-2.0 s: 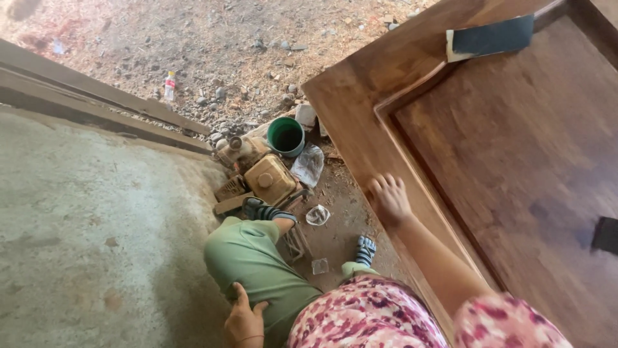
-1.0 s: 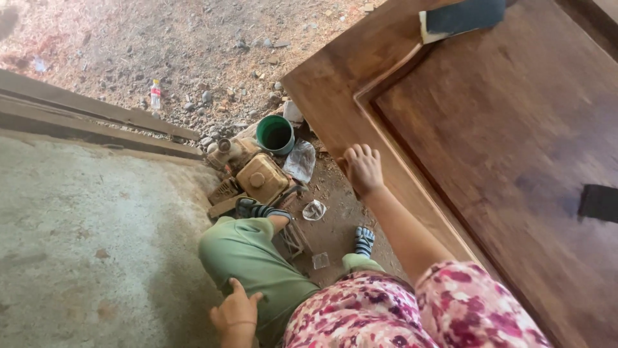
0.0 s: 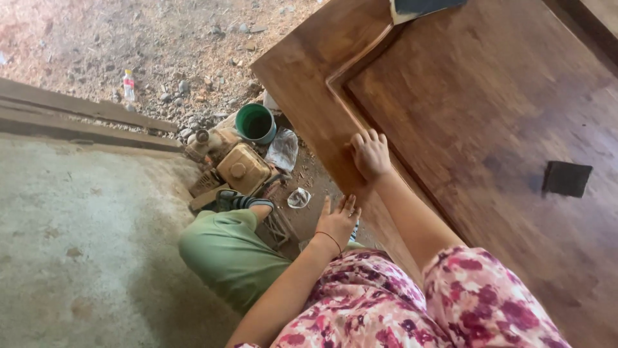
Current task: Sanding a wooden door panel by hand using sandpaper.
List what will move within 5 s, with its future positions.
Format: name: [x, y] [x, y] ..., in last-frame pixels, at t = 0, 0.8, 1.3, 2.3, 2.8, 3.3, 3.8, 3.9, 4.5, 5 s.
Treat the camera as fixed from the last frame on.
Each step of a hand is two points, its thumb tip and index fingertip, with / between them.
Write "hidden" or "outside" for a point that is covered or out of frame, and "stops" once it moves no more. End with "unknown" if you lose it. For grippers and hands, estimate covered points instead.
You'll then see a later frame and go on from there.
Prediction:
brown sanding pad: [361, 153] [391, 183] [404, 218] [374, 184] [389, 210] [356, 166] [353, 155] [353, 155] [352, 154] hidden
left hand: [348, 223]/[358, 208] [350, 223]/[358, 206] [351, 224]/[359, 205] [351, 225]/[358, 206] [351, 230]/[358, 208] [333, 189]/[343, 180] [307, 134]/[323, 114] [304, 112]/[316, 89] [321, 112]/[329, 85] [276, 43]/[276, 28]
right hand: [352, 150]/[356, 146] [385, 178]/[385, 171] [400, 215]/[398, 203] [366, 177]/[367, 170] [378, 203]/[382, 201] [347, 157]/[350, 156] [343, 145]/[347, 145] [342, 144]/[347, 144] [342, 144]/[348, 142] [347, 140]/[357, 140]

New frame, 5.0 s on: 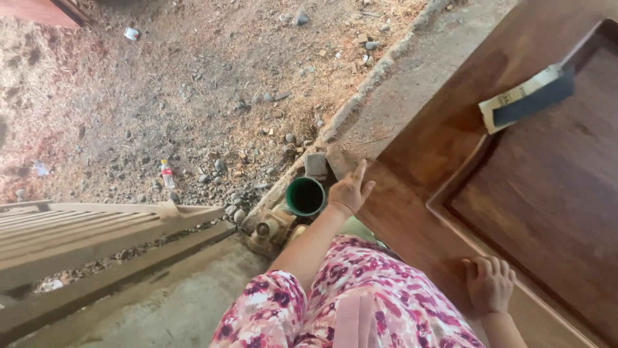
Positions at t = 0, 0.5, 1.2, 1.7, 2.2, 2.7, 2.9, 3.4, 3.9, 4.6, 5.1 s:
blue and cream sandpaper strip: [527, 99] [527, 99] [527, 99] [527, 99] [527, 99] [527, 99] [527, 99] [527, 99] [527, 99] [527, 99] [552, 117]
left hand: [372, 182]/[363, 161] [302, 185]/[302, 181] [310, 234]/[310, 228] [297, 242]/[298, 235] [327, 181]/[327, 173] [369, 170]/[373, 153] [365, 166]/[373, 148] [364, 126]/[376, 113] [346, 77]/[357, 76] [505, 33]/[536, 35] [595, 108]/[599, 123]
right hand: [463, 262]/[473, 260] [468, 256]/[479, 263] [459, 253]/[467, 254] [461, 251]/[469, 254] [392, 189]/[397, 187] [420, 109]/[428, 113] [423, 112]/[429, 116] [425, 108]/[436, 108] [428, 100]/[435, 103] [441, 107]/[446, 113] [400, 156]/[394, 176]

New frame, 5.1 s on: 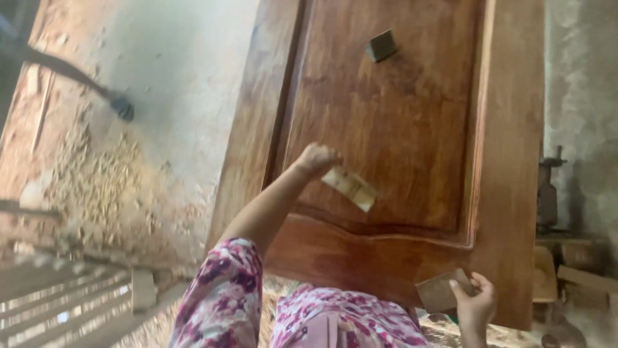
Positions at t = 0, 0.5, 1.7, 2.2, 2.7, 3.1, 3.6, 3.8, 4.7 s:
brown sanding pad: [444, 292] [489, 308] [402, 280] [423, 267] [433, 256] [457, 258] [468, 269] [374, 259] [490, 287]
blue and cream sandpaper strip: [350, 188] [352, 24] hidden hidden hidden hidden hidden hidden hidden
left hand: [331, 167]/[339, 158] [351, 122]/[361, 99] [261, 228]/[241, 212] [229, 218]/[204, 222] stops
right hand: [450, 280]/[470, 274] [476, 304]/[479, 304] [375, 285]/[402, 263] [390, 267]/[427, 248] [398, 251]/[435, 234] [425, 252]/[456, 238] [431, 261]/[462, 247] [354, 270]/[382, 241] [447, 268]/[485, 263]

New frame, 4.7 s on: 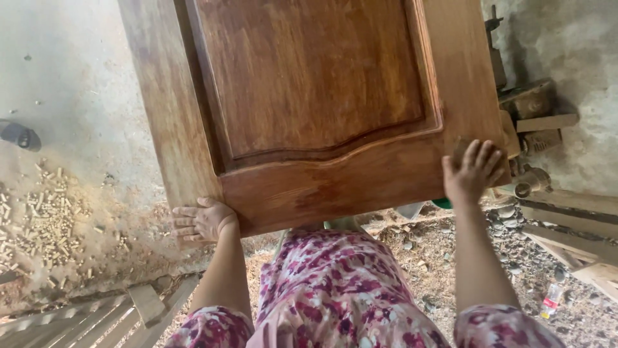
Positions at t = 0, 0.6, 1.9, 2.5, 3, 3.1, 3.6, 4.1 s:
brown sanding pad: [475, 157] [471, 176] [354, 180] [350, 177] [355, 163] [377, 154] [351, 166] [343, 177]
left hand: [197, 200]/[172, 212] [195, 201]/[170, 213] [196, 201]/[170, 214] [196, 201]/[170, 214] [197, 200]/[173, 212] [198, 201]/[173, 212] [197, 200]/[171, 213] [216, 194]/[189, 194]
right hand: [431, 156]/[464, 137] [435, 175]/[468, 158] [341, 200]/[349, 164] [331, 200]/[339, 163] [335, 193]/[342, 152] [354, 182]/[360, 142] [334, 196]/[342, 157] [331, 199]/[338, 165]

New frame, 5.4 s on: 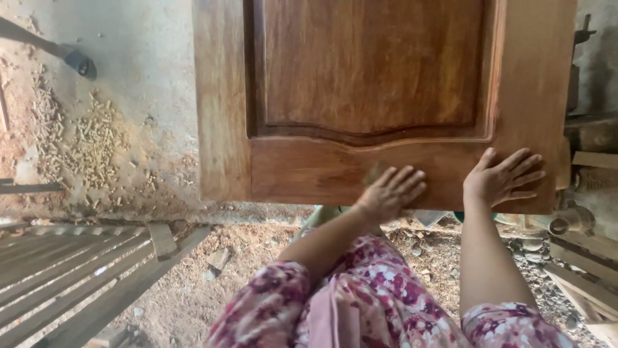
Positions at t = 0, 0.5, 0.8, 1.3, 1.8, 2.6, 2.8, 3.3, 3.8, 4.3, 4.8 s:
brown sanding pad: [391, 182] [347, 169] [280, 161] [292, 155] [316, 170] [255, 191] [286, 184] [296, 190] [286, 172] [263, 190] [348, 194]
left hand: [410, 214]/[418, 180] [373, 196]/[367, 157] [315, 176]/[299, 144] [322, 169]/[310, 137] [343, 190]/[333, 156] [288, 208]/[265, 173] [326, 216]/[316, 177] [312, 202]/[324, 185] [271, 160]/[276, 161] [270, 186]/[264, 173] [343, 207]/[359, 184]

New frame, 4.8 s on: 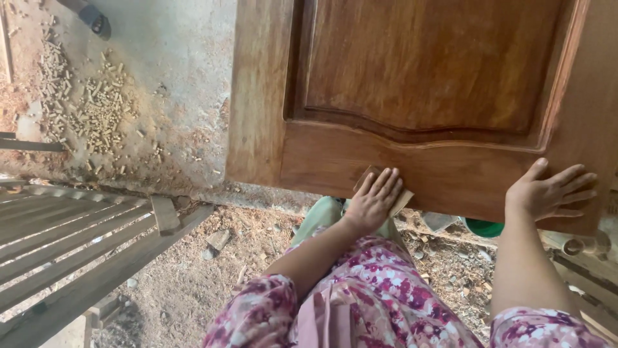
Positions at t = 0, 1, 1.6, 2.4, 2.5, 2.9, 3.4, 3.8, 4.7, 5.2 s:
brown sanding pad: [383, 189] [307, 142] [367, 148] [415, 170] [369, 156] [442, 169] [404, 168] [325, 182] [431, 209] [411, 206]
left hand: [377, 202]/[396, 180] [310, 155]/[315, 126] [359, 156]/[364, 127] [399, 175]/[419, 149] [357, 165]/[375, 135] [426, 178]/[440, 148] [390, 180]/[407, 146] [334, 185]/[339, 155] [416, 212]/[437, 190] [395, 212]/[417, 187]
right hand: [546, 159]/[587, 166] [544, 158]/[585, 166] [546, 159]/[588, 166] [543, 153]/[589, 142] [546, 153]/[591, 137] [601, 146]/outside [592, 147]/outside [592, 148]/outside [598, 147]/outside [600, 146]/outside

